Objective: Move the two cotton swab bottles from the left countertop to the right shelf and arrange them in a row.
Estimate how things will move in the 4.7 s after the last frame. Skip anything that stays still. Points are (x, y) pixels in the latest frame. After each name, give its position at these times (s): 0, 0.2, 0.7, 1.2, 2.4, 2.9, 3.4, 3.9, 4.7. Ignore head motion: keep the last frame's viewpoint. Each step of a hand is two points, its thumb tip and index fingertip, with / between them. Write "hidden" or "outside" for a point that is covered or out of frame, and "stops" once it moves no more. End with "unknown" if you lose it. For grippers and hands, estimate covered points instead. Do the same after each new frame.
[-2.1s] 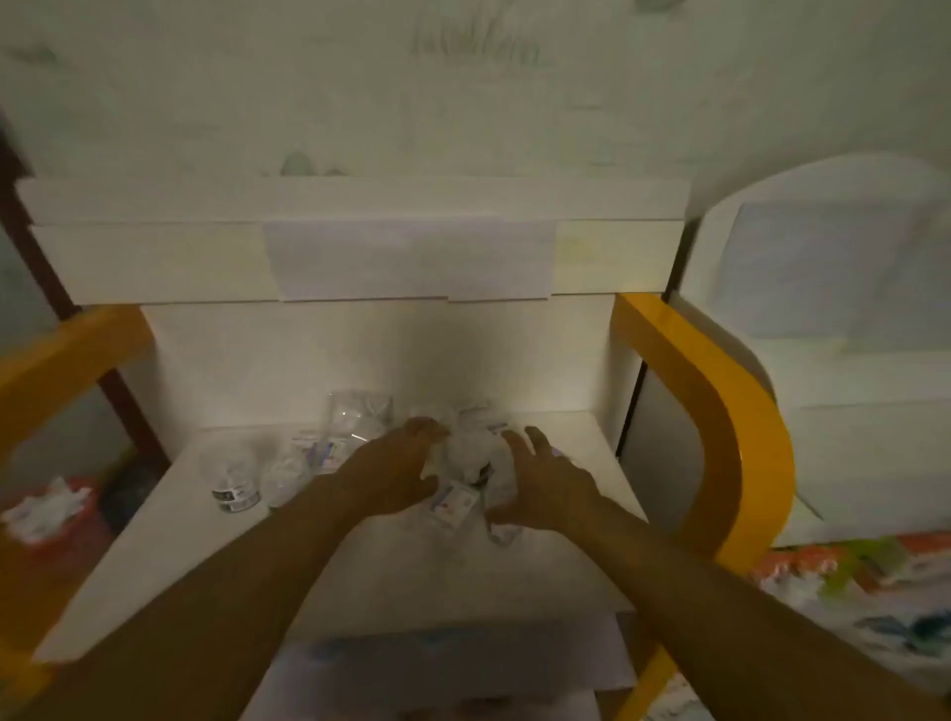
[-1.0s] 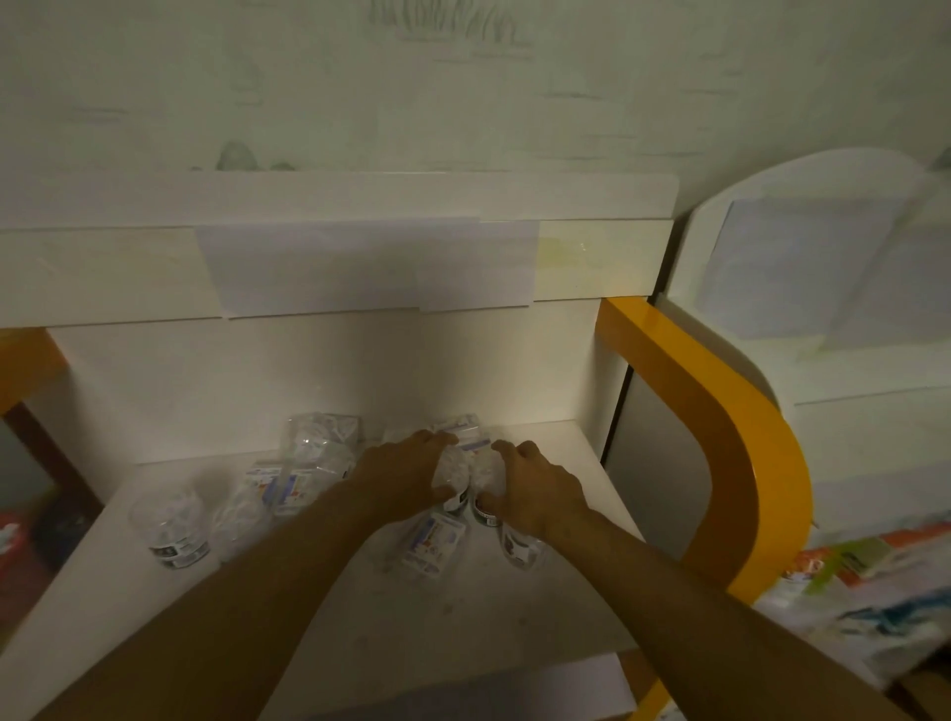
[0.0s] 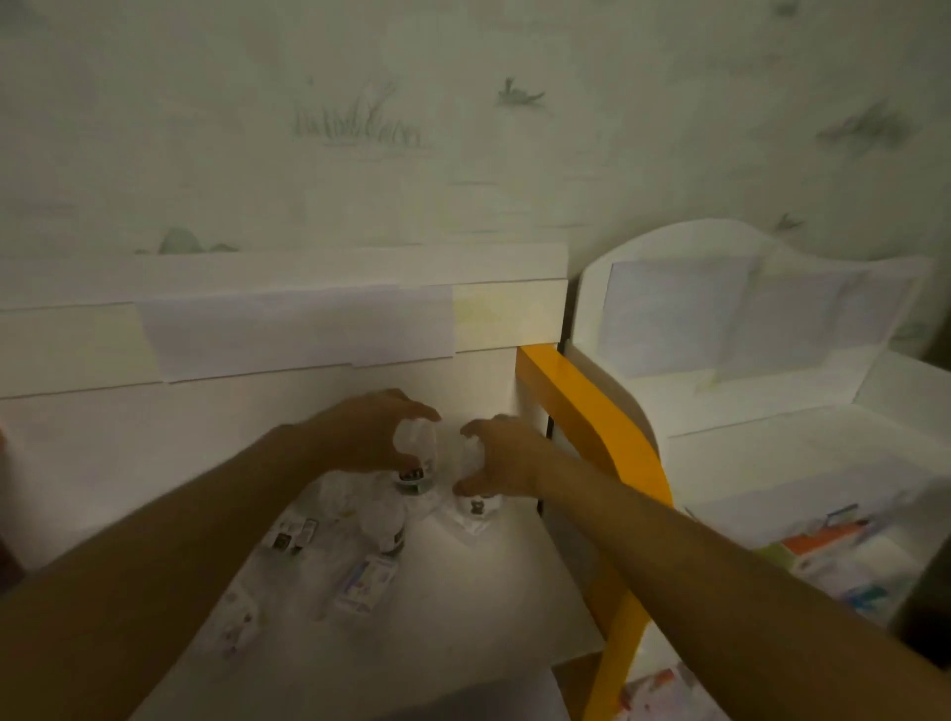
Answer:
clear cotton swab bottle, black label: (415, 459) (443, 382) (637, 334) (654, 446) (636, 455) stops
round-topped clear cotton swab bottle: (475, 494) (504, 370) (700, 331) (730, 431) (754, 430) stops
clear cotton swab bottle, black label: (382, 517) (382, 517) (382, 517) (382, 517) (382, 517) (382, 517) (382, 517) (387, 521) (431, 345)
flat cotton swab box, blue-white label: hidden (465, 514) (465, 514) (465, 514) (465, 514) (465, 514) (465, 514) (468, 518) (484, 336)
left hand: (423, 469)/(440, 416) (446, 391)/(458, 336) (666, 331)/(659, 281) (695, 444)/(691, 404) (688, 429)/(681, 408) (672, 355)/(665, 339) (425, 427)/(421, 409) (390, 526)/(400, 471) (444, 350)/(449, 305)
right hand: (449, 492)/(461, 427) (479, 380)/(501, 320) (679, 328)/(687, 275) (721, 429)/(706, 391) (751, 430)/(746, 401) (718, 340)/(706, 324) (533, 354)/(520, 336) (443, 510)/(458, 469) (485, 369)/(485, 308)

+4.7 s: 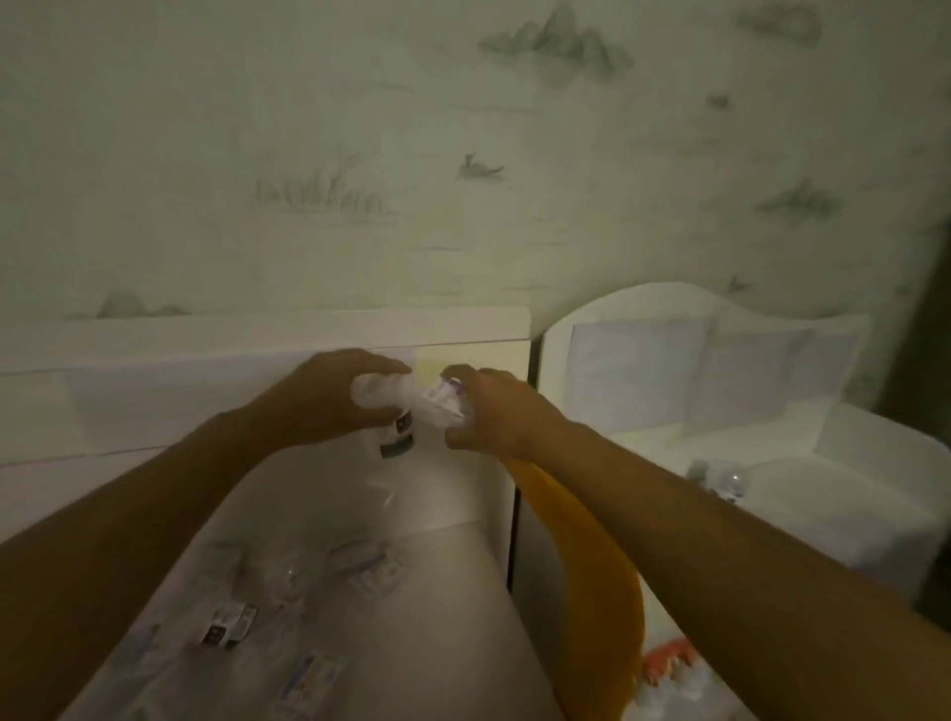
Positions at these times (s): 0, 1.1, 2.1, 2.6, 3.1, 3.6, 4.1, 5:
clear cotton swab bottle, black label: (388, 412) (645, 539) (621, 546) stops
flat cotton swab box, blue-white label: (443, 401) (761, 499) (773, 434) (812, 460) (814, 463) hidden hidden hidden
left hand: (400, 419)/(406, 371) (668, 546)/(658, 515) (757, 444)/(759, 435) (787, 454)/(790, 447) (783, 447)/(763, 442) (724, 387)/(721, 374) (532, 432)/(524, 412) (259, 588)/(267, 545)
right hand: (443, 438)/(444, 373) (765, 533)/(733, 473) (773, 452)/(763, 419) (823, 476)/(812, 450) (819, 471)/(811, 448) (757, 386)/(736, 370) (597, 401)/(577, 385) (363, 523)/(353, 498)

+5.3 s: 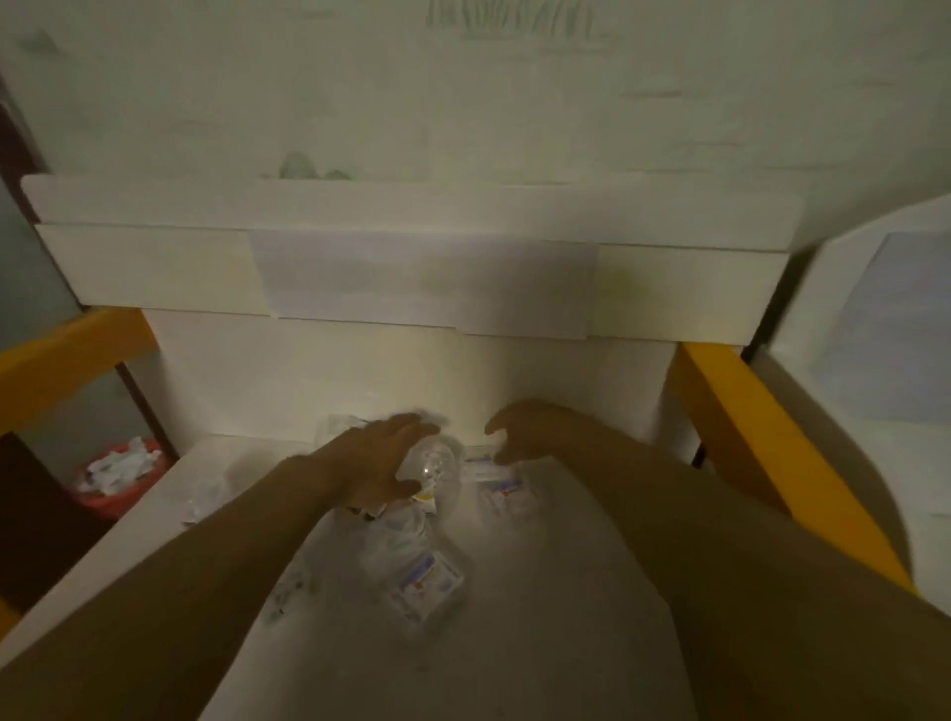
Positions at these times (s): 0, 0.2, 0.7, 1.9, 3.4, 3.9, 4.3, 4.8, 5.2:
round-topped clear cotton swab bottle: (435, 473) (436, 471) (431, 431) outside outside outside stops
flat cotton swab box, blue-white label: (483, 465) (483, 466) (494, 434) outside outside outside hidden hidden hidden
left hand: (426, 484)/(440, 421) (440, 499)/(457, 431) (439, 463)/(463, 395) outside outside outside outside (729, 392)/(723, 357) (327, 572)/(347, 521)
right hand: (495, 463)/(488, 428) (476, 487)/(484, 445) (495, 449)/(516, 423) outside outside outside outside outside/(912, 336) (573, 464)/(552, 424)

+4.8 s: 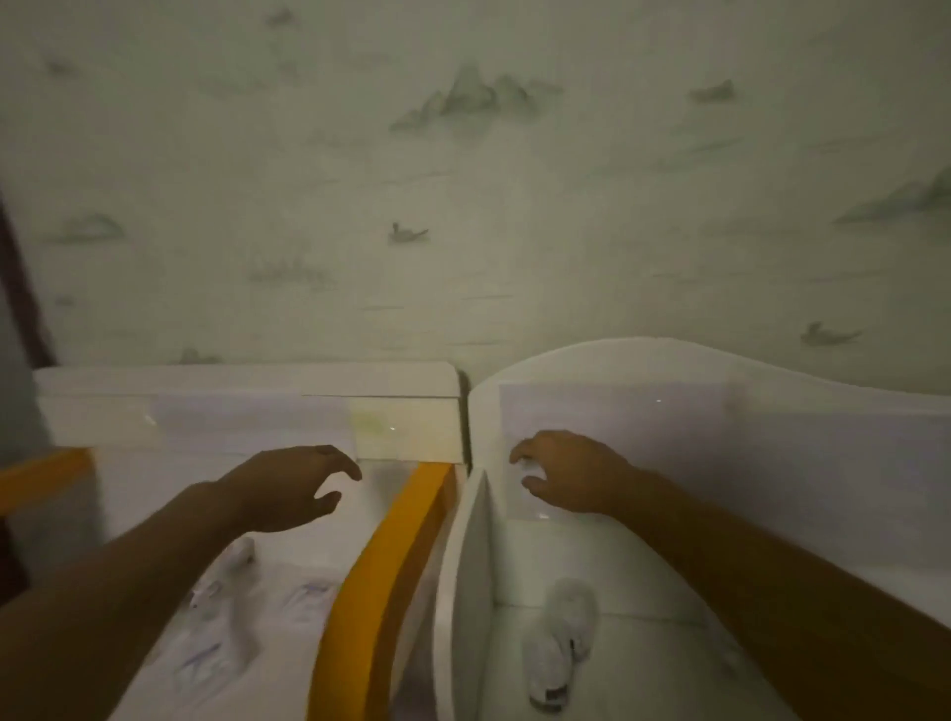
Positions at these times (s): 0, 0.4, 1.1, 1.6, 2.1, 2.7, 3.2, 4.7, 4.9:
clear cotton swab container, black label: hidden (184, 589) (184, 589) (204, 586) (210, 548) (308, 463) outside (588, 626) (584, 630)
clear plastic cotton swab container: hidden (202, 629) (202, 629) (213, 622) (253, 558) (377, 461) (772, 709) (621, 635) (611, 629)
left hand: (347, 491)/(367, 469) (73, 612)/(110, 583) (130, 607)/(164, 579) (191, 589)/(231, 548) (188, 561)/(228, 518) (276, 487)/(323, 442) outside/(668, 693) (600, 620)/(606, 572) (591, 635)/(597, 599)
right hand: (520, 475)/(511, 452) (255, 544)/(267, 519) (193, 633)/(210, 595) (212, 629)/(226, 588) (237, 589)/(263, 529) (365, 504)/(391, 420) outside/(793, 647) (622, 656)/(626, 603) (620, 656)/(624, 594)

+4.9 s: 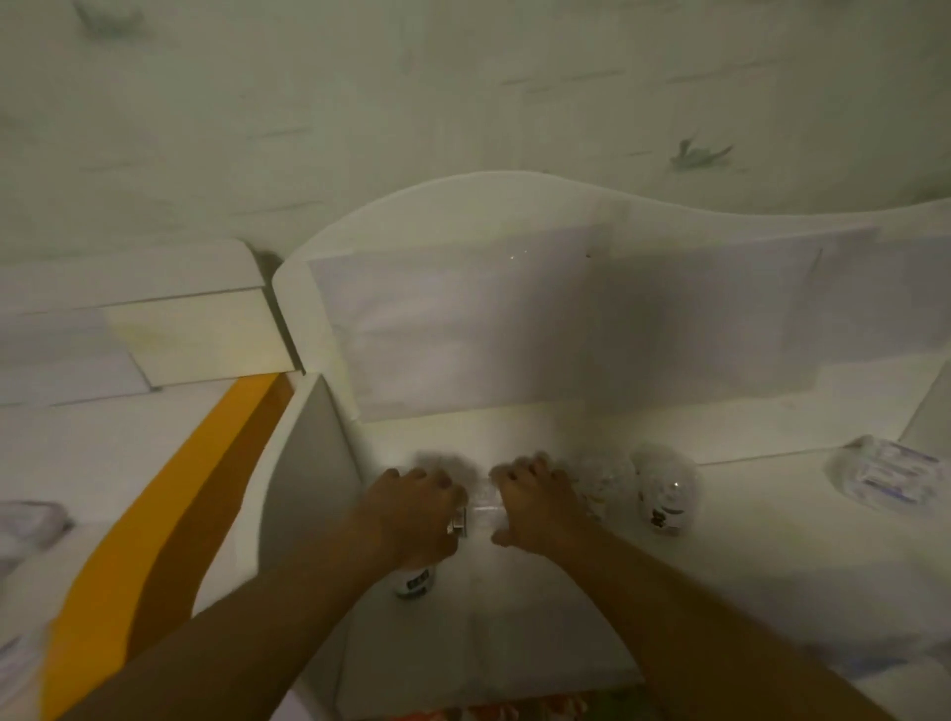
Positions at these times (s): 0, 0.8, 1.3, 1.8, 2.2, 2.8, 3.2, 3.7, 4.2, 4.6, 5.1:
clear plastic cotton swab container: (486, 508) (506, 501) stops
round-topped clear cotton swab bottle: outside outside outside outside outside outside outside outside (489, 662) (586, 578) (653, 516)
flat cotton swab box, blue-white label: (3, 670) (3, 670) (3, 670) (3, 670) (3, 670) outside outside (85, 520) outside (795, 651) (807, 534)
left hand: (456, 526)/(465, 487) (256, 442)/(278, 399) outside outside outside outside outside outside outside/(543, 577) (605, 621)/(625, 521) (644, 527)/(679, 473)
right hand: (495, 532)/(499, 471) (399, 416)/(395, 384) (12, 509)/(36, 455) outside outside outside/(21, 604) outside (95, 574)/(178, 416) outside/(759, 654) (742, 684)/(783, 586) (769, 561)/(797, 505)

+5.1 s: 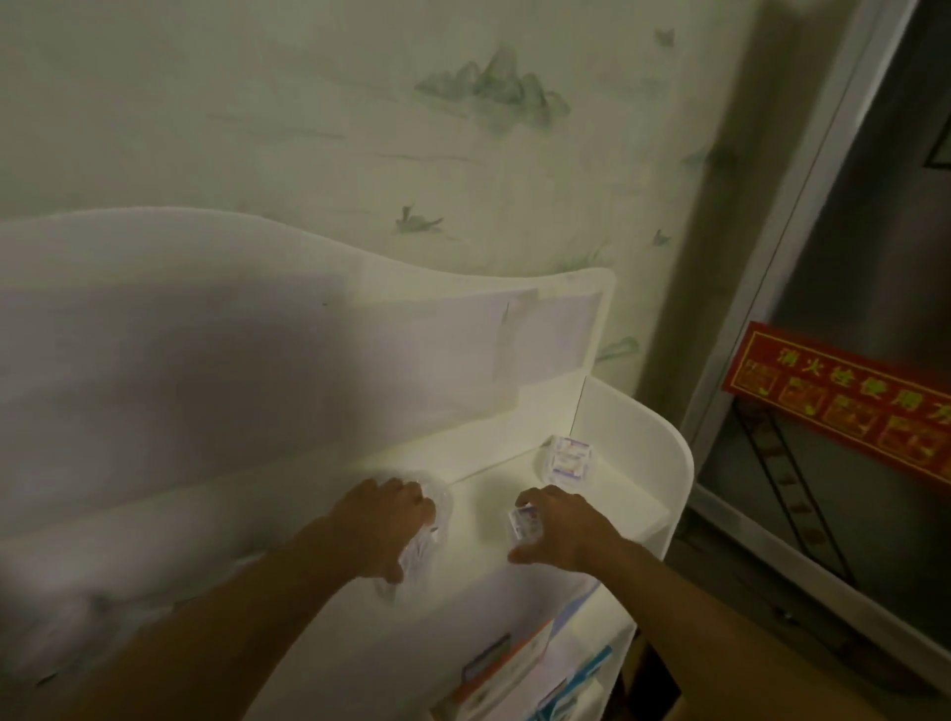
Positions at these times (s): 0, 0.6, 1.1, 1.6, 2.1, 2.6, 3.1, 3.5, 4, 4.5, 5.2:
flat cotton swab box, blue-white label: (525, 525) (551, 452) (568, 442) (603, 445) hidden hidden hidden hidden hidden hidden hidden
left hand: (407, 561)/(433, 500) (495, 467)/(494, 456) (500, 450)/(486, 436) (431, 412)/(438, 368) (23, 517)/(64, 407) unknown
right hand: (503, 557)/(517, 503) (540, 476)/(542, 436) (554, 458)/(549, 424) (541, 386)/(533, 363) (291, 419)/(279, 365) unknown

